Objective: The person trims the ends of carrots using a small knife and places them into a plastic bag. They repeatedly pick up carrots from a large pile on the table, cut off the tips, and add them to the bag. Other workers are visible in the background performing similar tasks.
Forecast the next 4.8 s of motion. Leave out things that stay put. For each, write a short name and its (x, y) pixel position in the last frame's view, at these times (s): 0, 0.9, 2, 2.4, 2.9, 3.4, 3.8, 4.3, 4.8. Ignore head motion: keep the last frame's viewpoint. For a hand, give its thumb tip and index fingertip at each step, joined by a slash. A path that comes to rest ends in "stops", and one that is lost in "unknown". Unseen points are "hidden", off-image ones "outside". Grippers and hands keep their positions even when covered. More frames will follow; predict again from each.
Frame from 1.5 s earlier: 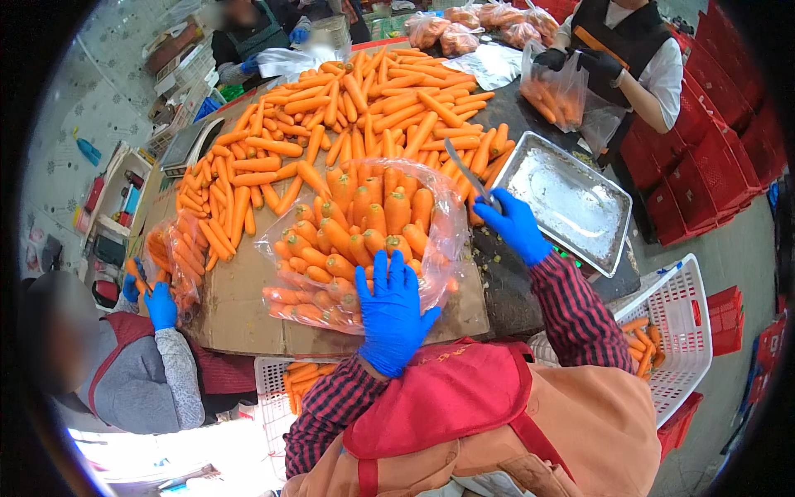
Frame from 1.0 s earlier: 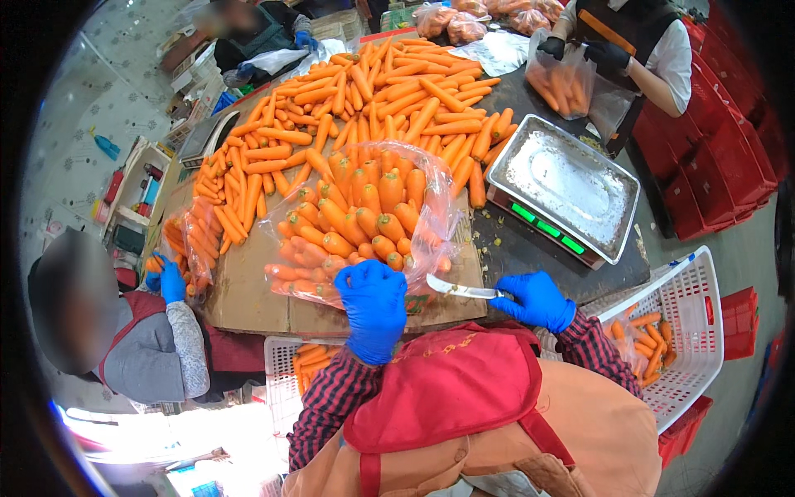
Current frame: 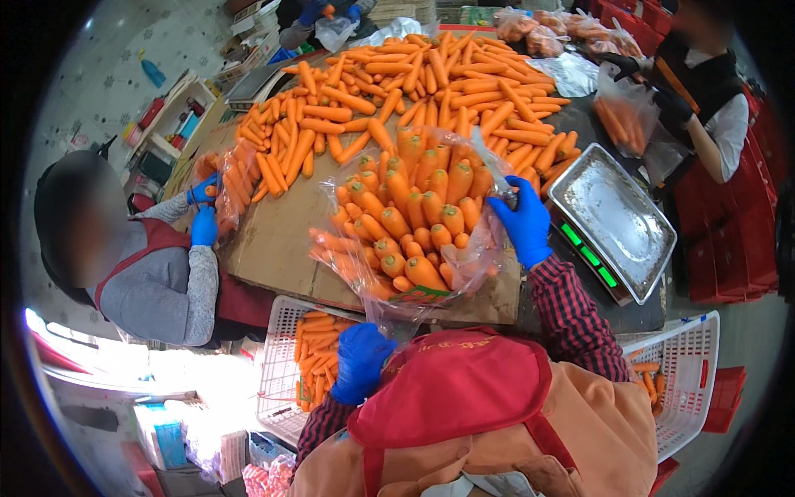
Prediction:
small knife: (493, 168) (502, 175) (504, 169) (352, 233) (309, 255) (306, 294) (407, 244) (513, 191) (534, 193)
large clear plastic bag of carrots: (410, 221) (422, 219) (411, 214) (415, 207) (415, 213) (436, 227) (413, 224) (409, 221) (428, 231)
left hand: (396, 347)/(389, 347) (341, 250)/(339, 197) (325, 231)/(331, 229) (329, 226)/(329, 222) (321, 213)/(319, 211) (323, 228)/(329, 230) (299, 234)/(305, 225) (325, 248)/(323, 239) (332, 273)/(336, 260)
right hand: (490, 200)/(510, 182) (501, 204)/(517, 189) (498, 199)/(512, 185) (342, 249)/(344, 242) (331, 280)/(335, 273) (338, 309)/(339, 305) (450, 236)/(458, 204) (505, 218)/(514, 190) (538, 213)/(534, 194)

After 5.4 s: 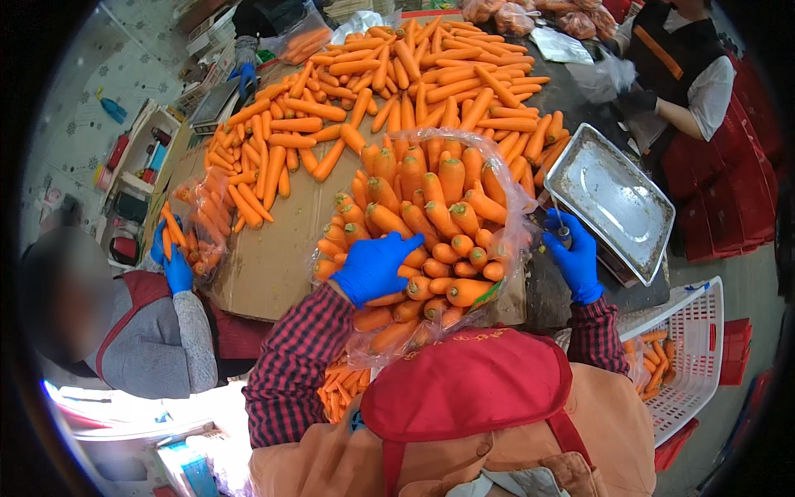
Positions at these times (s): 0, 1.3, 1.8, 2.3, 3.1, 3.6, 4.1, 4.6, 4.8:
small knife: (555, 216) (544, 215) (533, 222) (526, 216) (538, 237) (557, 246) (541, 243) stops
handful of carrots: (391, 242) (531, 61) (611, 99) (611, 99) hidden hidden hidden hidden hidden
pair of carrots: hidden (435, 198) (450, 206) (394, 194) hidden hidden hidden hidden hidden
handful of carrots: hidden hidden hidden (435, 203) (420, 191) (484, 76) hidden hidden hidden
pair of carrots: hidden hidden hidden hidden hidden (446, 192) (445, 188) (379, 171) (378, 179)
left hand: (407, 277)/(419, 239) (440, 69)/(443, 60) (447, 215)/(437, 191) (357, 181)/(374, 188) (426, 171)/(416, 132) (453, 130)/(439, 95) (461, 190)/(441, 158) (384, 179)/(370, 151) (394, 178)/(384, 156)
right hand: (546, 237)/(551, 213) (536, 245)/(542, 227) (528, 248)/(534, 230) (513, 247)/(516, 228) (518, 252)/(519, 235) (536, 249)/(539, 234) (522, 253)/(525, 235) stops

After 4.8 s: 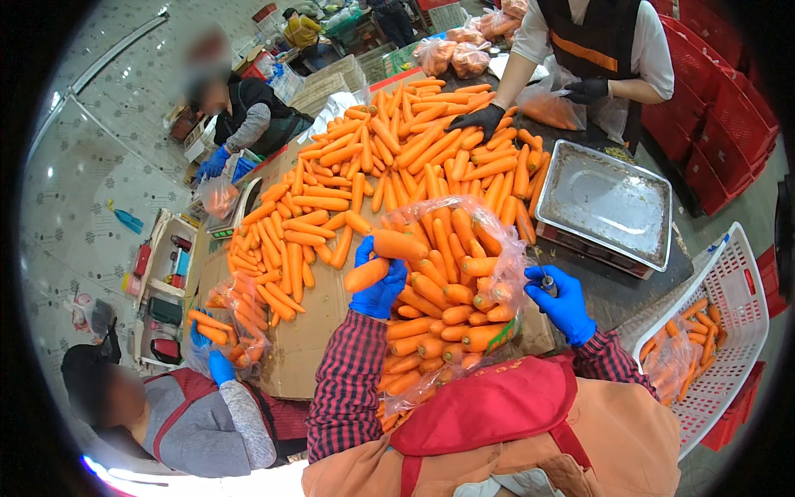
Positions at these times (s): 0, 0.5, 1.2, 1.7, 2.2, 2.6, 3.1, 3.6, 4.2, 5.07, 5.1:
small knife: (544, 275) (544, 275) (549, 275) (542, 277) (541, 281) (528, 215) (468, 127) (495, 138) (496, 216) (514, 236) (517, 235)
pair of carrots: (385, 257) (395, 273) (426, 156) stops
pair of carrots: hidden hidden (416, 295) (425, 298) (385, 270) (411, 272) (424, 291) stops
large carrot: hidden hidden hidden (481, 137) (481, 137) (481, 137) (478, 134) (438, 149) (401, 268) hidden hidden
left hand: (397, 254)/(384, 237) (376, 233)/(394, 221) (383, 165)/(388, 159) (436, 316)/(445, 288) (380, 289)/(367, 271) (398, 286)/(387, 272) (423, 311)/(408, 293) (420, 316)/(409, 294) (398, 295)/(385, 261) (405, 326)/(393, 282) (409, 316)/(404, 275)
right hand: (529, 291)/(529, 275) (530, 289)/(529, 276) (533, 287)/(533, 273) (527, 291)/(528, 274) (527, 293)/(528, 276) (525, 244)/(526, 233) (476, 143)/(487, 136) (480, 171)/(487, 154) (462, 279)/(470, 248) (497, 273)/(493, 252) (499, 274)/(495, 252)

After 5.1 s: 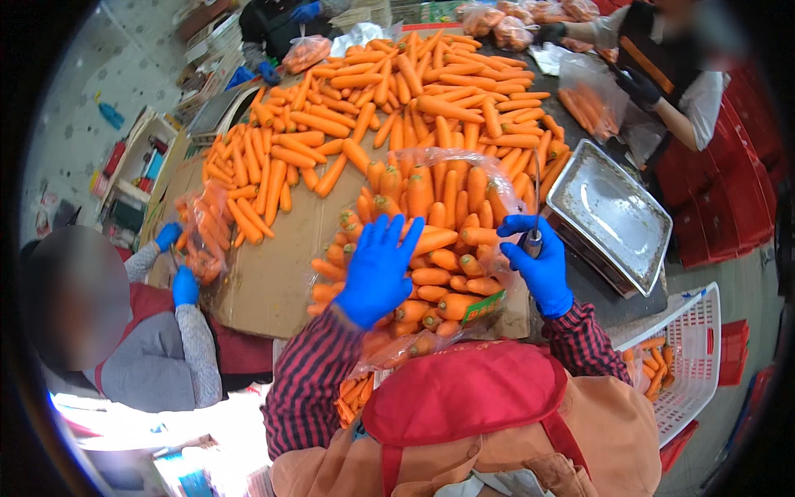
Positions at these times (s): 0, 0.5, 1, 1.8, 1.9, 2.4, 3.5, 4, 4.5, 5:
small knife: (535, 214) (555, 238) (534, 250) (565, 264) (565, 257) (551, 252) (544, 264) (536, 271) (523, 259) (523, 265)
pair of carrots: (420, 239) (371, 203) (382, 217) hidden hidden hidden hidden hidden hidden hidden
left hand: (396, 266)/(405, 221) (366, 220)/(389, 199) (362, 204)/(405, 200) (474, 262)/(484, 223) (481, 280)/(492, 231) (501, 290)/(510, 267) (459, 234)/(473, 225) (451, 234)/(467, 228) (451, 236)/(467, 230) (455, 240)/(470, 232)
right hand: (506, 247)/(508, 224) (526, 257)/(530, 242) (510, 266)/(514, 251) (536, 285)/(542, 286) (535, 281)/(541, 283) (526, 274)/(530, 270) (524, 276)/(529, 273) (519, 278)/(528, 272) (516, 281)/(524, 274) (517, 285)/(525, 276)

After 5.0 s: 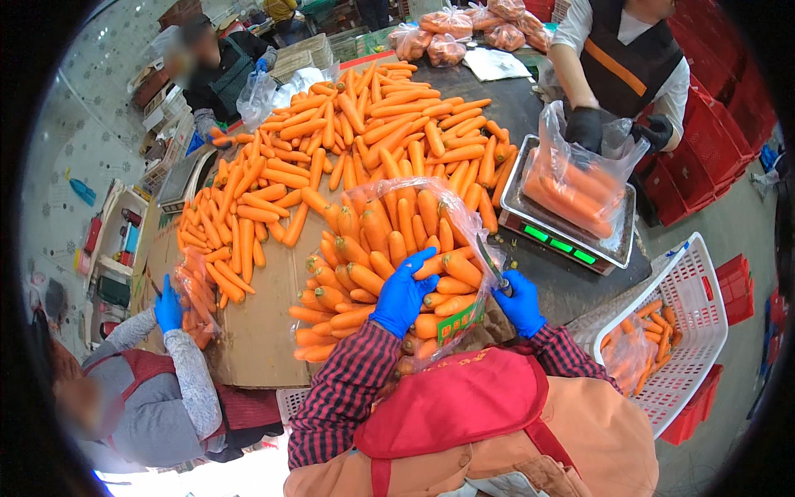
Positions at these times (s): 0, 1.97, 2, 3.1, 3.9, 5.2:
small knife: (493, 270) (474, 258) (475, 259) (433, 214) (432, 242) (465, 244)
left hand: (419, 262)/(433, 251) (404, 218)/(387, 236) (403, 217)/(386, 238) (425, 265)/(432, 273) (420, 266)/(433, 272) (292, 358)/(282, 354)
right hand: (492, 290)/(498, 279) (463, 275)/(467, 271) (463, 275)/(467, 272) (422, 263)/(418, 255) (419, 274)/(416, 261) (460, 259)/(455, 240)

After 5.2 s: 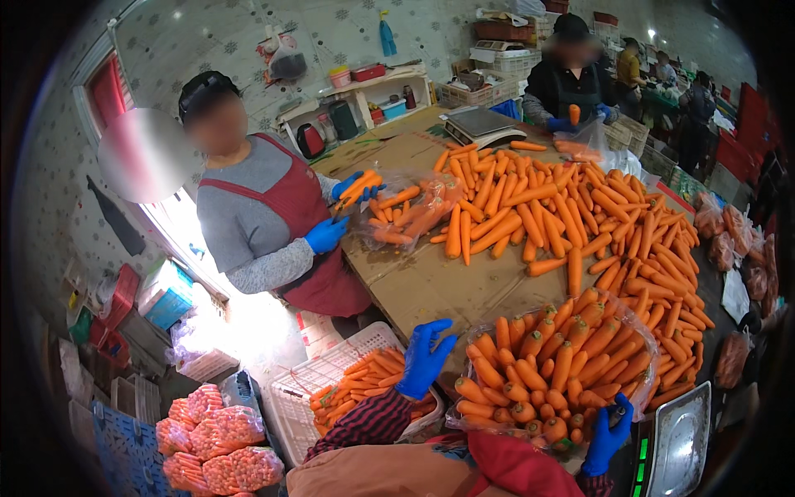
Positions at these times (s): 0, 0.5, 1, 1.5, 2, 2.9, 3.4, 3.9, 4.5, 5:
left hand: (453, 340)/(448, 327) (480, 391)/(481, 388) (478, 405)/(484, 392) (478, 398)/(480, 397) (478, 398)/(482, 397) (469, 398)/(479, 391) (464, 397)/(476, 388) (462, 398)/(475, 386) (472, 390)/(478, 370) (526, 367)/(539, 353)

